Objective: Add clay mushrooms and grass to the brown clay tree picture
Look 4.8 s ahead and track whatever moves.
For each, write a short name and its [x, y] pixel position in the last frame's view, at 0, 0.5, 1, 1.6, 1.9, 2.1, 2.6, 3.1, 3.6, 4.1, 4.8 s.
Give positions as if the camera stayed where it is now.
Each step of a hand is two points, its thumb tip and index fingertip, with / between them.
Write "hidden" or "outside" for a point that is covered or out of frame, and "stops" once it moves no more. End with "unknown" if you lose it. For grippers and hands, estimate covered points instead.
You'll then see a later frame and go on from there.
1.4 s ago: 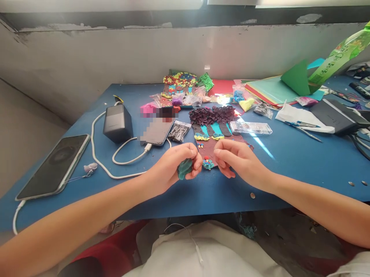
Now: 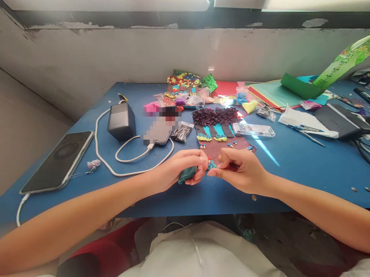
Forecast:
teal clay lump: [187, 175] [194, 167] [190, 164] [192, 167] [191, 166] [190, 165] [189, 164] stops
left hand: [209, 161]/[202, 170] [217, 170]/[211, 176] [203, 142]/[198, 150] [211, 161]/[210, 169] [205, 148]/[200, 158] [208, 151]/[200, 162] [213, 153]/[207, 165] [210, 160]/[213, 166] [210, 160]/[212, 166] [211, 162]/[211, 167] [213, 161]/[208, 167]
right hand: [206, 171]/[232, 170] [204, 177]/[226, 176] [199, 199]/[196, 169] [207, 180]/[201, 186] [202, 186]/[196, 179] [209, 164]/[210, 163] [213, 160]/[210, 162] [214, 159]/[209, 159] [213, 164]/[211, 166] [215, 164]/[209, 168] [214, 165]/[209, 168]

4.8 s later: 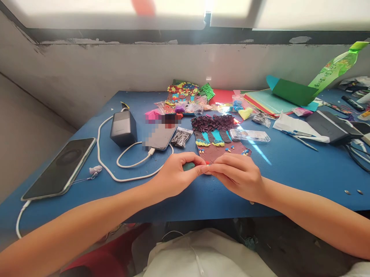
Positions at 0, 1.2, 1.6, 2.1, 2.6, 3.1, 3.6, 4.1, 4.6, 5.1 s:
teal clay lump: [188, 166] [194, 170] [193, 170] [192, 170] [190, 171] [189, 175] [187, 169] [185, 164] stops
left hand: [211, 165]/[207, 172] [211, 163]/[207, 172] [203, 153]/[197, 165] [203, 155]/[198, 167] [199, 153]/[193, 157] [202, 163]/[202, 161] [211, 163]/[206, 173] [206, 158]/[202, 167] [211, 160]/[203, 162] [209, 161]/[203, 166]
right hand: [212, 170]/[207, 172] [195, 179]/[215, 185] [208, 162]/[203, 159] [214, 161]/[214, 166] [217, 160]/[218, 167] [212, 161]/[211, 162] [213, 166]/[204, 169] [212, 163]/[207, 165] stops

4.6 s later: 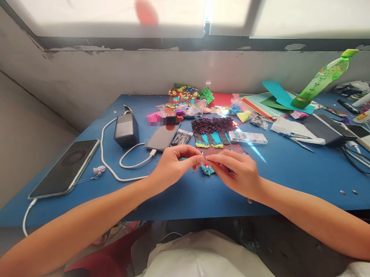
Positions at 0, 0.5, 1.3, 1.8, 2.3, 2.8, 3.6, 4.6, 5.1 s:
left hand: [210, 160]/[202, 161] [208, 161]/[202, 166] [208, 157]/[207, 165] [206, 155]/[207, 167] [198, 156]/[203, 158] [191, 168]/[199, 157] [194, 168]/[201, 160] stops
right hand: [210, 162]/[206, 163] [210, 162]/[206, 162] [212, 162]/[208, 164] [210, 164]/[206, 166] [213, 163]/[210, 168] [225, 158]/[229, 173] [213, 157]/[225, 166] [217, 165]/[219, 171] [219, 162]/[220, 168]

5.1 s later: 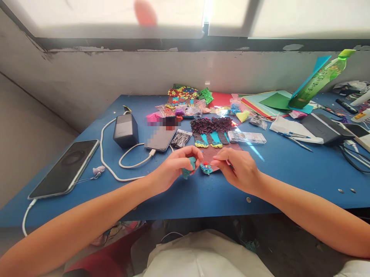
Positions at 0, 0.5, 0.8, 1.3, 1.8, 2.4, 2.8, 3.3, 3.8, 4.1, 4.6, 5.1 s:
teal clay lump: [188, 167] [189, 168] [189, 168] [189, 168] [184, 169] hidden hidden hidden hidden [196, 166] [196, 175] [192, 174]
left hand: [194, 169]/[202, 162] [194, 170]/[202, 163] [194, 170]/[202, 163] [194, 171]/[202, 163] [198, 159]/[194, 169] [197, 170]/[202, 171] [196, 170]/[202, 170] [197, 170]/[202, 170] [198, 169]/[205, 166] [202, 171]/[212, 159] [201, 180]/[218, 167] [200, 175]/[208, 175]
right hand: [218, 161]/[219, 167] [208, 164]/[225, 174] [209, 165]/[229, 175] [207, 166]/[228, 172] [218, 149]/[220, 156] [210, 164]/[210, 169] [217, 153]/[219, 160] [215, 157]/[219, 162] [219, 152]/[217, 130] [208, 169]/[204, 168] [208, 174]/[204, 176] [217, 169]/[220, 176]

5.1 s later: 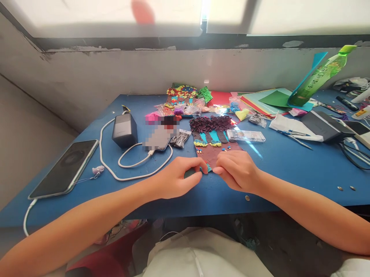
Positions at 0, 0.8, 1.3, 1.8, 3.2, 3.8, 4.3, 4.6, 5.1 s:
left hand: [199, 173]/[207, 174] [198, 168]/[200, 168] [198, 170]/[202, 168] [198, 172]/[203, 168] [208, 172]/[212, 177] [205, 168]/[197, 189] [204, 176]/[194, 188] stops
right hand: [215, 168]/[218, 175] [211, 157]/[215, 161] [212, 167]/[226, 174] [211, 169]/[219, 171] [218, 174]/[209, 173] [218, 170]/[218, 174] [217, 171]/[232, 181] [217, 171]/[232, 181] [214, 172]/[221, 173]

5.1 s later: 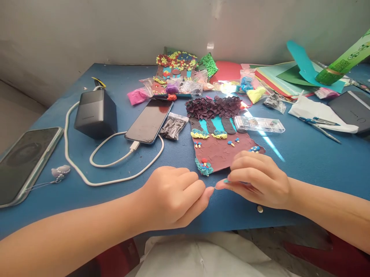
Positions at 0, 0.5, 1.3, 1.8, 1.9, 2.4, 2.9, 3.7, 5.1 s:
teal clay lump: hidden hidden hidden hidden hidden [198, 191] [202, 197] hidden hidden
left hand: [205, 188]/[191, 200] [204, 183]/[194, 192] [205, 182]/[197, 187] [204, 183]/[197, 187] [204, 183]/[196, 188] [206, 200]/[219, 176] [205, 203]/[223, 191] [205, 186]/[211, 179] [202, 195]/[213, 182]
right hand: [221, 183]/[232, 186] [216, 186]/[214, 163] [213, 188]/[212, 167] [212, 190]/[211, 169] [215, 187]/[213, 166] [220, 186]/[213, 178] [222, 190]/[219, 198] [234, 157]/[243, 172] [232, 181]/[223, 140]

